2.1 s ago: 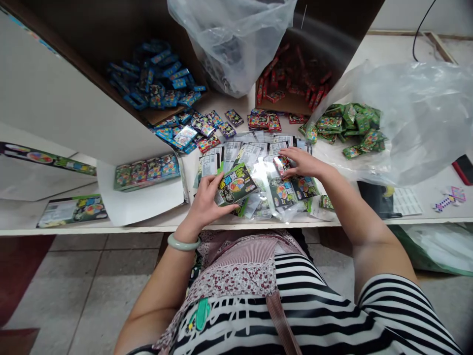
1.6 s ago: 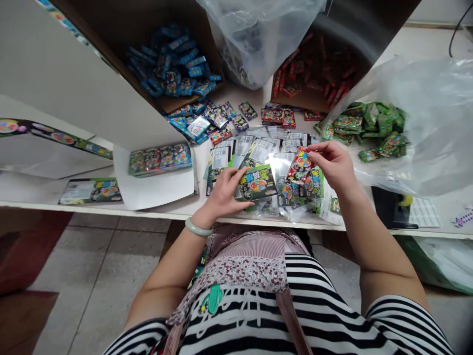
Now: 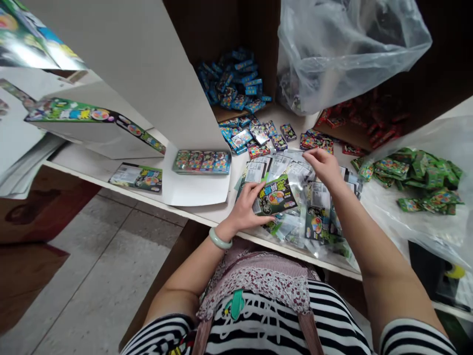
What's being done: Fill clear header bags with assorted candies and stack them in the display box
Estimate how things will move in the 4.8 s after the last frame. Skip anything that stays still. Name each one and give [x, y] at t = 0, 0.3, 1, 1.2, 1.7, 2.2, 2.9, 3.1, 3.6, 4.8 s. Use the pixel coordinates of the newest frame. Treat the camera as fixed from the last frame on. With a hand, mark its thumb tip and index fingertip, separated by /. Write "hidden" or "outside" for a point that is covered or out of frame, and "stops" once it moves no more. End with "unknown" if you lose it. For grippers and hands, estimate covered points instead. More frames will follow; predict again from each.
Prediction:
clear header bag with green and black card: [275, 196] [264, 193] [274, 197] [268, 195] [267, 197] [276, 203] [281, 210] [290, 219] [278, 202] [237, 200]
purple candy packet: [288, 132] [285, 132] [319, 184] [321, 191] [320, 192] [323, 208] [310, 208] [311, 219] hidden hidden
left hand: [274, 220]/[267, 181] [265, 216]/[254, 177] [272, 216]/[264, 183] [270, 217]/[259, 182] [269, 217]/[259, 184] [271, 224]/[269, 188] [273, 234]/[278, 193] [276, 234]/[281, 195] [277, 232]/[268, 189] [235, 223]/[236, 187]
right hand: [301, 156]/[301, 158] [272, 138]/[281, 136] [325, 185]/[331, 171] [329, 190]/[327, 177] [329, 193]/[326, 182] [323, 219]/[316, 194] [316, 227]/[307, 208] [309, 234]/[301, 206] [301, 220]/[294, 199] [270, 137]/[266, 125]

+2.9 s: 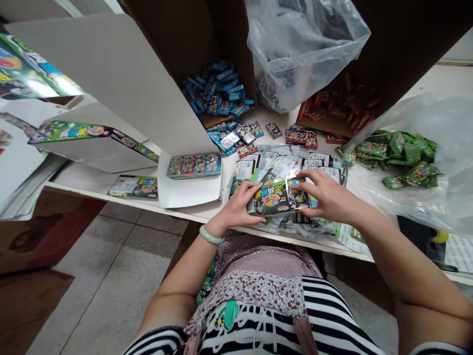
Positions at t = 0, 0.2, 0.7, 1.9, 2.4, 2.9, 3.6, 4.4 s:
clear header bag with green and black card: [270, 198] [278, 204] [268, 192] [227, 193] [234, 191] [262, 194] [256, 201] [269, 204]
purple candy packet: [296, 193] [298, 203] hidden hidden hidden hidden hidden hidden
blue candy packet: hidden hidden hidden [249, 137] [278, 149] [307, 200] [317, 211] [302, 200]
left hand: [265, 221]/[265, 183] [268, 222]/[268, 184] [270, 220]/[257, 181] [227, 213]/[226, 183] [239, 212]/[230, 180] [261, 216]/[252, 182] [254, 227]/[254, 187] [261, 226]/[264, 188]
right hand: [302, 208]/[292, 191] [296, 215]/[285, 190] [289, 205]/[280, 185] [258, 137]/[253, 126] [283, 142]/[285, 140] [308, 201]/[304, 196] [320, 233]/[312, 196] [301, 215]/[291, 193]

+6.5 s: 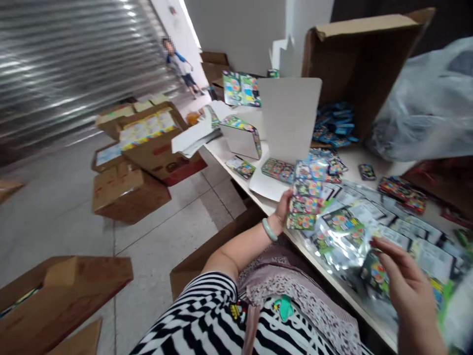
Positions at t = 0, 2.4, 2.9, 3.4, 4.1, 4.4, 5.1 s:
clear header bag with green and black card: [306, 197] [340, 263] [340, 263] [343, 280] [335, 268] [334, 267] [358, 280]
left hand: [295, 190]/[316, 196] [349, 254]/[344, 247] [361, 256]/[348, 244] [353, 259]/[346, 253] [356, 244]/[350, 240] [357, 245]/[349, 240] [372, 256]/[366, 255]

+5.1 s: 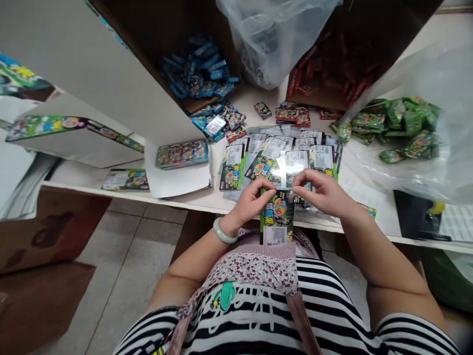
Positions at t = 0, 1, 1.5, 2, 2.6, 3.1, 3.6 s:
clear header bag with green and black card: [278, 214] [262, 209] [168, 156] [183, 146] stops
clear plastic bag of green candies: [410, 128] [410, 128] [410, 128] [410, 128] [414, 126] [399, 144] [377, 152]
left hand: [275, 191]/[273, 192] [237, 213]/[245, 198] [186, 161]/[191, 150] [245, 171]/[247, 164] [301, 154]/[305, 146] [350, 150]/[353, 148] [333, 155]/[343, 151]
right hand: [293, 191]/[296, 191] [273, 186]/[275, 184] [271, 192]/[275, 192] [371, 148]/[368, 147] outside outside outside

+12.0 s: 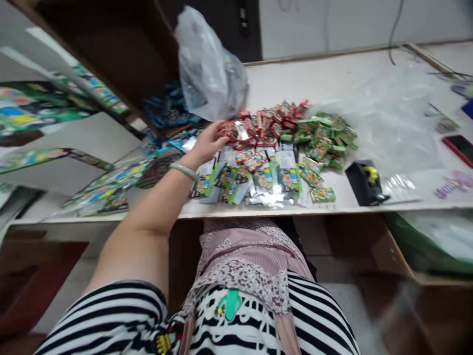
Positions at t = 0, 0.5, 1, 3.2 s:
translucent plastic bag of purple candies: [211, 71] [211, 71] [216, 76] [242, 64]
left hand: [229, 139]/[226, 124] [192, 103]/[198, 99] [215, 83]/[214, 78] [203, 44]/[191, 21]

